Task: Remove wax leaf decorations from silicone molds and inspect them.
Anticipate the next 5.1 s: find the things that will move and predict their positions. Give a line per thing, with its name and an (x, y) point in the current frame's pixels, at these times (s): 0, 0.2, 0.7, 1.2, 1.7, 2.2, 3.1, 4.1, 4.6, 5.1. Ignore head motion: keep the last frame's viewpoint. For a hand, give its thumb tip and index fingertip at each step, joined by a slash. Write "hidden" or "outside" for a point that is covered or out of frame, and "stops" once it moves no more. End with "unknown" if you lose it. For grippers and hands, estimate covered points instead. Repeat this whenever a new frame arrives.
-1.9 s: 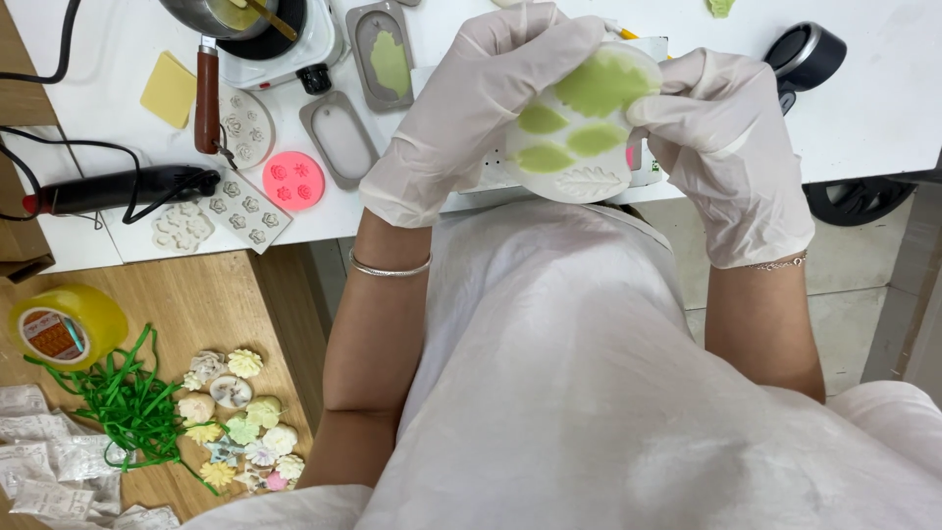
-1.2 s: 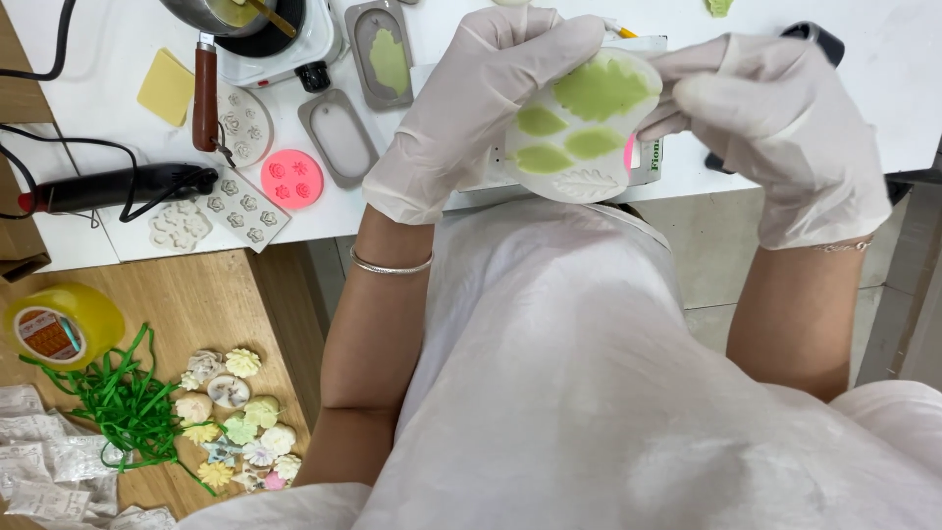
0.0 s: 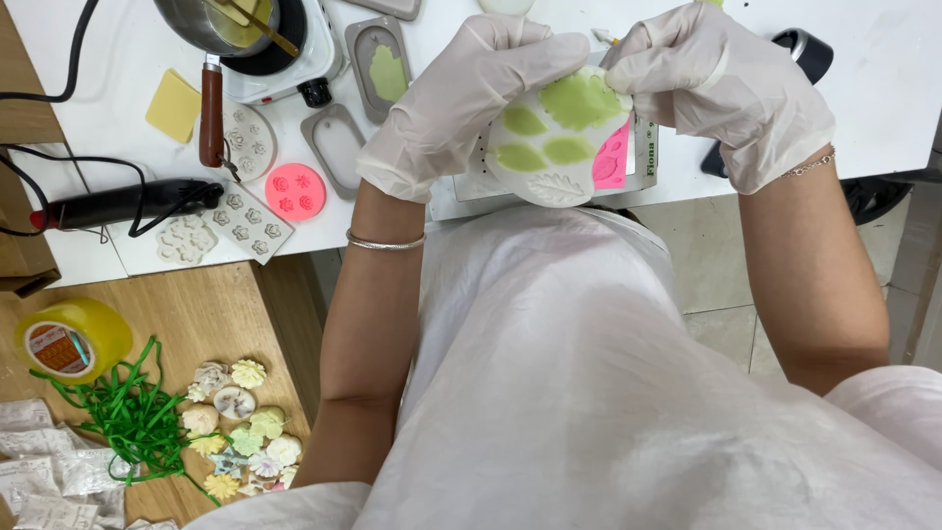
white silicone leaf mold: (553, 135) (556, 138) (555, 123) (562, 113) (563, 112) (570, 113) (549, 87) (551, 95) (553, 97) (557, 99)
large green wax leaf: (581, 100) (583, 102) (574, 82) (578, 72) (580, 72) (586, 73) (563, 45) (571, 50) stops
left hand: (578, 43)/(585, 75) (577, 48)/(586, 76) (560, 31)/(560, 69) (546, 14)/(562, 55) (548, 19)/(557, 58) (557, 21)/(559, 68) (525, 14)/(545, 37) (539, 16)/(549, 56) (543, 19)/(549, 53) (547, 18)/(548, 51)
right hand: (614, 75)/(616, 78) (615, 73)/(614, 76) (642, 49)/(615, 64) (623, 83)/(622, 75) (622, 84)/(625, 73) (632, 75)/(636, 66) (551, 94)/(590, 19) (561, 91)/(590, 19) (558, 92)/(592, 26) (561, 86)/(595, 34)

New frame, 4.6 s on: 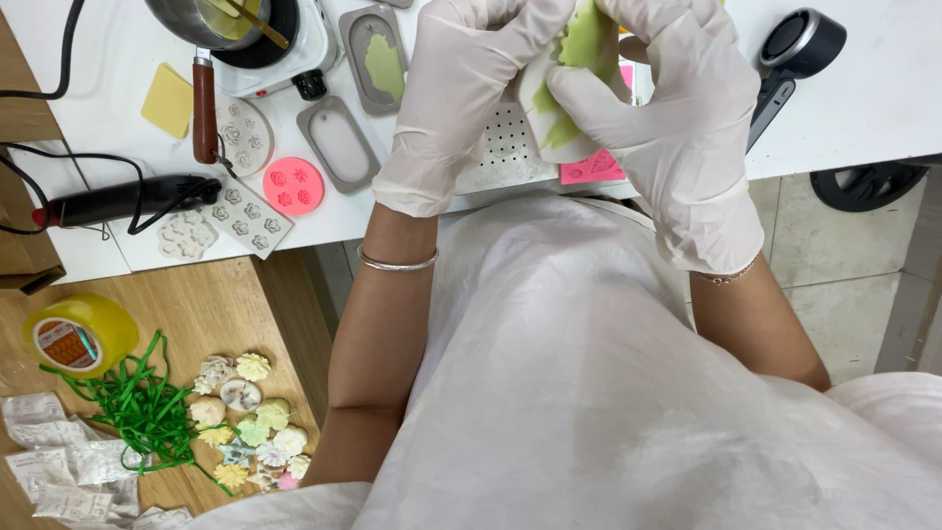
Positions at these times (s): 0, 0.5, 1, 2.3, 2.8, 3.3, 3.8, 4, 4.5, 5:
white silicone leaf mold: (562, 82) (567, 84) (571, 85) (574, 88) (578, 88) (576, 87) (577, 89) (580, 89) stops
large green wax leaf: (586, 34) (587, 33) (587, 28) (591, 18) (600, 16) (602, 22) (601, 27) (610, 20) (620, 20) (626, 20)
right hand: (568, 77)/(605, 6) (571, 70)/(607, 14) (575, 60)/(594, 2) (596, 41)/(602, 15) (603, 38)/(607, 38) (588, 37)/(593, 26) (586, 41)/(596, 29) (599, 39)/(608, 38) (610, 33)/(616, 21) (618, 30)/(627, 9)

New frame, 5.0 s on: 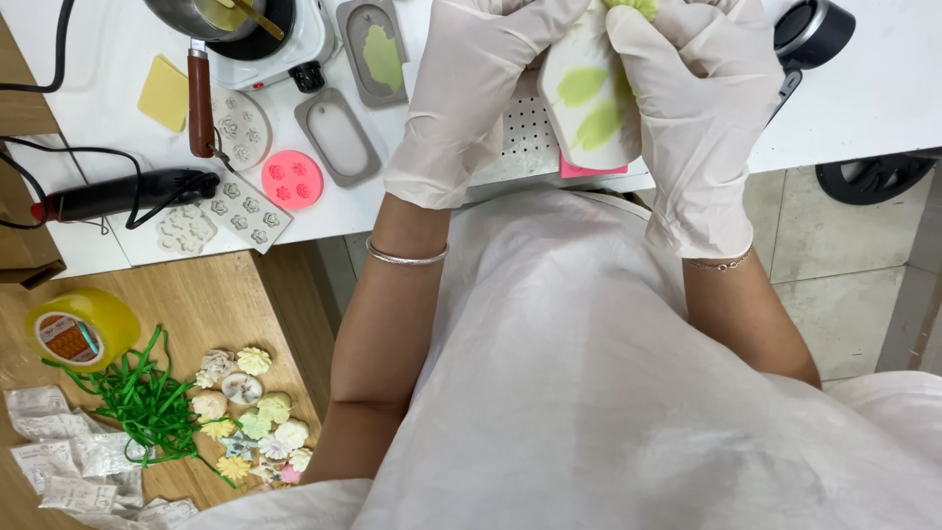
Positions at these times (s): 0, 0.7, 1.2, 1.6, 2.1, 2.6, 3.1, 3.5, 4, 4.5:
white silicone leaf mold: (590, 82) (592, 85) (592, 83) (589, 85) (587, 87) (577, 89) (557, 93) (513, 98) (549, 128) (549, 128)
large green wax leaf: (631, 7) (644, 8) (632, 17) (632, 17) (638, 16) (650, 13) (679, 5) outside (626, 3) (615, 20)
left hand: outside/(576, 18) outside/(576, 5) (562, 4)/(574, 9) (557, 7)/(568, 12) (558, 4)/(563, 9) (556, 8)/(556, 11) (535, 13)/(537, 40) (493, 36)/(481, 35) (588, 55)/outside (610, 60)/outside
right hand: (624, 18)/outside (641, 14)/(644, 25) (676, 43)/outside (663, 5)/(636, 15) (666, 37)/(637, 7) (679, 11)/outside outside outside (637, 39)/outside (658, 2)/(608, 4)

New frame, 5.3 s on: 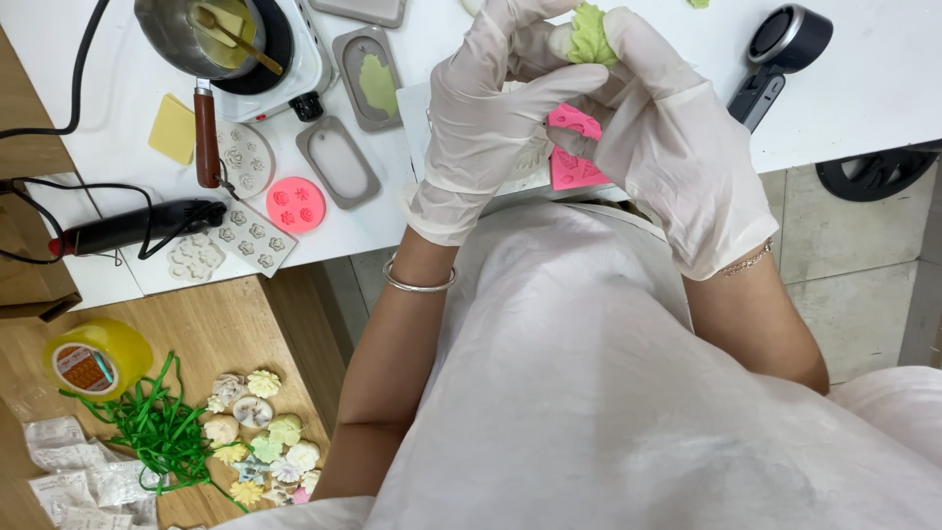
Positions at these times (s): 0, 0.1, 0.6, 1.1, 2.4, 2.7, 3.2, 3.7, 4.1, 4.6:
large green wax leaf: (592, 37) (591, 38) (604, 39) (610, 46) (793, 8) (758, 12) outside outside (740, 30) (740, 33)
black handheld fan: (776, 60) (776, 60) (776, 60) (776, 60) (776, 60) (776, 60) (816, 33) outside outside (927, 70)
left hand: (599, 90)/(565, 2) (596, 82)/(566, 2) (586, 73)/(566, 11) (592, 76)/(570, 5) (648, 69)/(640, 20) (716, 177)/(693, 174) (745, 121)/(696, 82) (769, 188)/(761, 139) (762, 172)/(738, 115) (747, 178)/(722, 121)
right hand: (634, 29)/(574, 26) (636, 33)/(575, 37) (641, 37)/(586, 41) (663, 30)/(602, 27) outside/(759, 3) outside/(737, 13) outside outside (821, 4)/(711, 29) (830, 3)/(714, 29)

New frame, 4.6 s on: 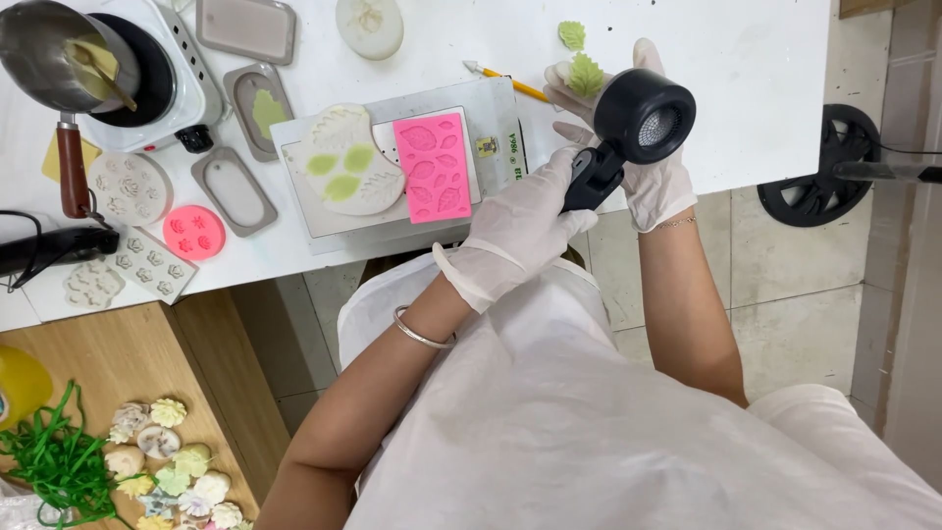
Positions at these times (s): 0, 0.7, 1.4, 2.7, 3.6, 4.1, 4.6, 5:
large green wax leaf: (586, 77) (582, 62) (583, 43) (571, 35) (577, 40) (573, 37) (562, 20) (562, 23)
black handheld fan: (629, 137) (618, 132) (628, 108) (579, 76) (591, 87) (586, 81) (566, 58) (571, 60)
left hand: (587, 217)/(566, 161) (581, 210)/(564, 157) (580, 193)/(575, 131) (562, 176)/(538, 133) (573, 189)/(549, 144) (572, 182)/(546, 139) (565, 163)/(540, 109) (564, 165)/(539, 117)
right hand: (656, 51)/(566, 71) (653, 39)/(566, 57) (628, 44)/(581, 34) (615, 16)/(571, 23) (622, 15)/(569, 27) (617, 13)/(564, 30) stops

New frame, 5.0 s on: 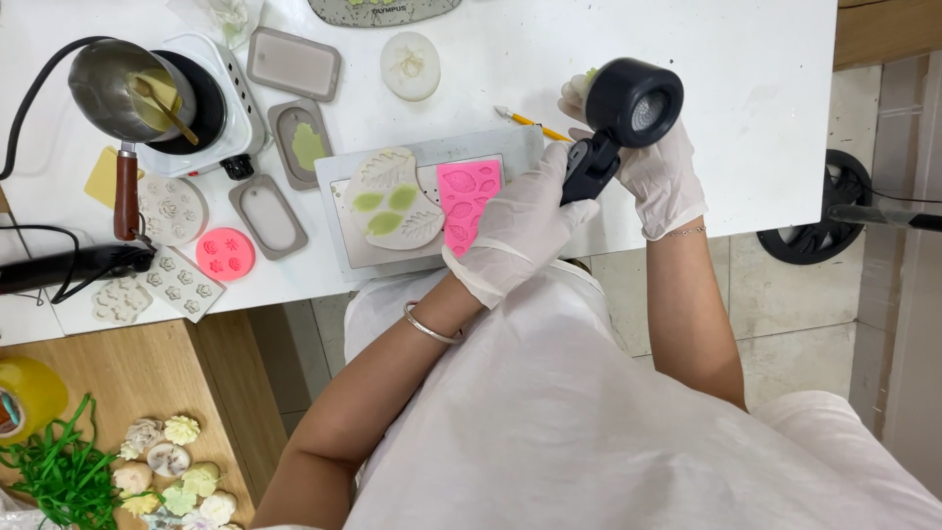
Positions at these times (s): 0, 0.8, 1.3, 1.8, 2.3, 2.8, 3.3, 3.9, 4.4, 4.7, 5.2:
black handheld fan: (620, 125) (632, 139) (642, 150) (642, 153) (625, 134) (624, 135) (624, 134) (625, 135) (624, 135) (621, 133) (618, 129)
left hand: (591, 205)/(568, 159) (595, 215)/(570, 176) (600, 226)/(585, 178) (598, 225)/(588, 163) (590, 212)/(567, 169) stops
right hand: (643, 76)/(596, 78) (643, 68)/(592, 77) (642, 70)/(590, 74) (640, 69)/(585, 79) (639, 79)/(607, 79) (641, 77)/(601, 83) (642, 76)/(595, 83) (645, 78)/(613, 77) (639, 80)/(603, 82) (626, 84)/(595, 85) (625, 85)/(594, 84)

